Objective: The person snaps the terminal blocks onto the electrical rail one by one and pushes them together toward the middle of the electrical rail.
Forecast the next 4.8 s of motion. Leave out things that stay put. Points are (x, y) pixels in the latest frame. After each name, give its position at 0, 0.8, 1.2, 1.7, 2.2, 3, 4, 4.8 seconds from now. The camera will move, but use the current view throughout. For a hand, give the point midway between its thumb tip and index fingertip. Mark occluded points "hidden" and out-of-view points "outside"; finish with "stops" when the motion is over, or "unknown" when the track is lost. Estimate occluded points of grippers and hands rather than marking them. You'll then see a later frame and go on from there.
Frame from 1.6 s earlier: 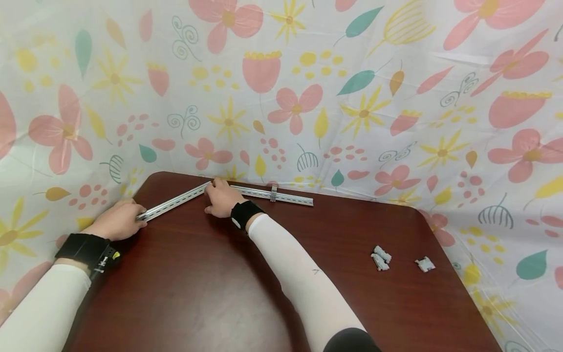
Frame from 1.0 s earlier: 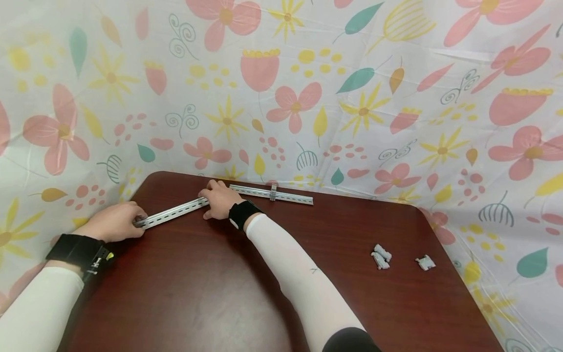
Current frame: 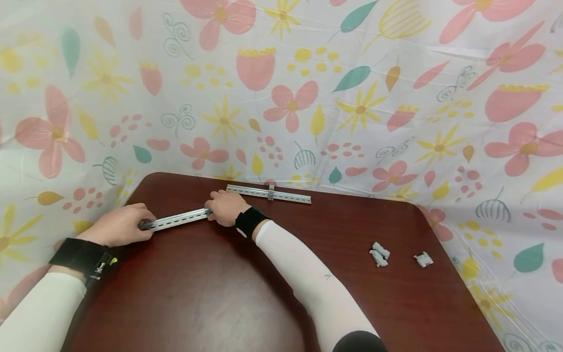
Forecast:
slotted metal rail: (179, 219) (233, 223) (254, 230) (262, 240) (265, 247) (265, 251) stops
left hand: (163, 229) (215, 228) (235, 232) (241, 242) (242, 248) (239, 251) stops
right hand: (216, 214) (267, 225) (287, 234) (295, 245) (298, 254) (299, 256) (315, 241) (406, 228)

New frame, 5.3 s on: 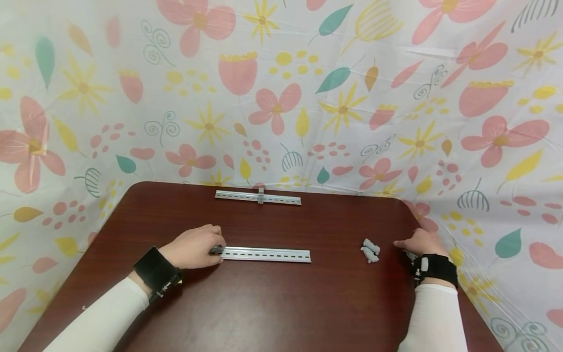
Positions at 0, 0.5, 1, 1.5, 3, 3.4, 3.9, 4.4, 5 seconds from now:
gray terminal block: (411, 254) (412, 255) (410, 254) (408, 251) (358, 213) (334, 209) (309, 205) (288, 205) (267, 218)
left hand: (230, 256) (230, 256) (230, 257) (231, 257) (230, 256) (230, 256) (233, 251) (243, 225) (254, 224)
right hand: (412, 247) (415, 254) (418, 255) (417, 253) (365, 213) (343, 210) (317, 205) (295, 206) (273, 220)

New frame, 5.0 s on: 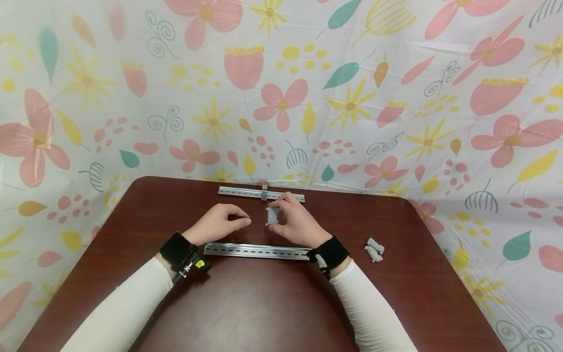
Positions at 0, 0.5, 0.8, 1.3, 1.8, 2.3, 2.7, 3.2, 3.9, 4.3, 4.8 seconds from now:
gray terminal block: (272, 216) (260, 224) (260, 225) (258, 226) (254, 222) (256, 223) (257, 225) (261, 223) (263, 225) (263, 229) (261, 230)
left hand: (258, 222) (262, 226) (263, 228) (263, 230) (260, 225) (262, 226) (263, 227) (260, 233) (254, 253) stops
right hand: (277, 218) (267, 225) (265, 225) (262, 228) (268, 220) (269, 226) (270, 230) (272, 228) (276, 229) (278, 230) (272, 228)

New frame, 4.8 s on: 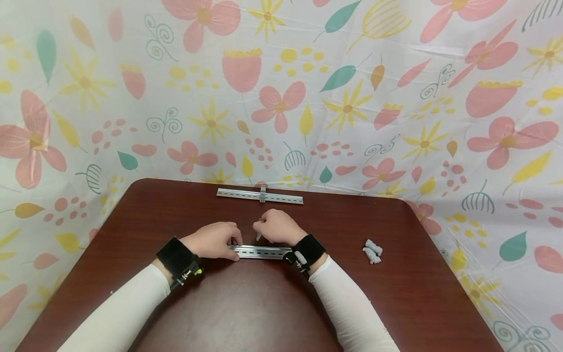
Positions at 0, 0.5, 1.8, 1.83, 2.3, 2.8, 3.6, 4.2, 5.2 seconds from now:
gray terminal block: (259, 232) (256, 242) (256, 250) (256, 250) (256, 251) (256, 251) hidden hidden (256, 249)
right hand: (270, 229) (266, 238) (264, 249) (265, 249) (265, 250) (266, 250) (265, 254) (265, 253) (293, 236)

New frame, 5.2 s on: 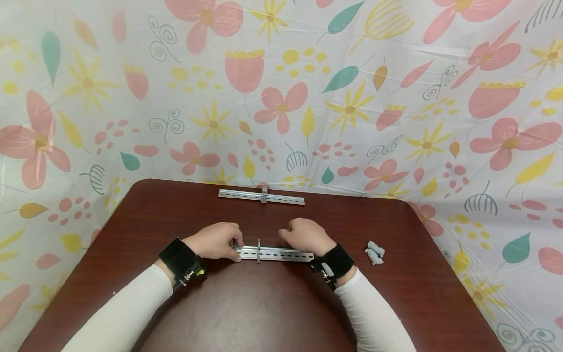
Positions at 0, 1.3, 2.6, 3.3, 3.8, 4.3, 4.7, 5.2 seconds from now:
gray terminal block: (376, 248) (376, 248) (373, 248) hidden hidden (347, 216) (334, 213) (318, 215)
right hand: (295, 237) (374, 238) (378, 246) (374, 234) (366, 222) (354, 215) (341, 210) (324, 212)

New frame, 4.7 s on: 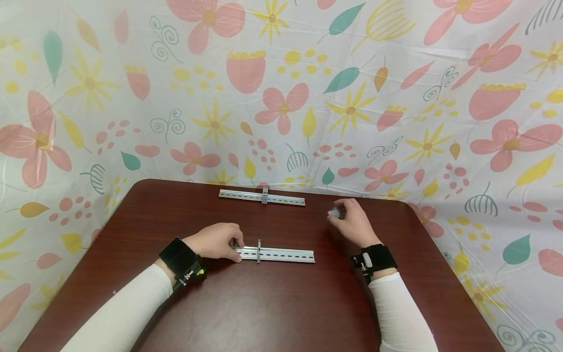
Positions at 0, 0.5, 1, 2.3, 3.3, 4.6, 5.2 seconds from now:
gray terminal block: (334, 213) (318, 215) (301, 220) (257, 218) (254, 218) (255, 227) (257, 216)
left hand: (249, 256) (249, 256) (250, 255) (256, 223) (256, 224) (258, 223) (257, 215)
right hand: (341, 211) (325, 212) (306, 218) (261, 217) (274, 210) (271, 231) (273, 226)

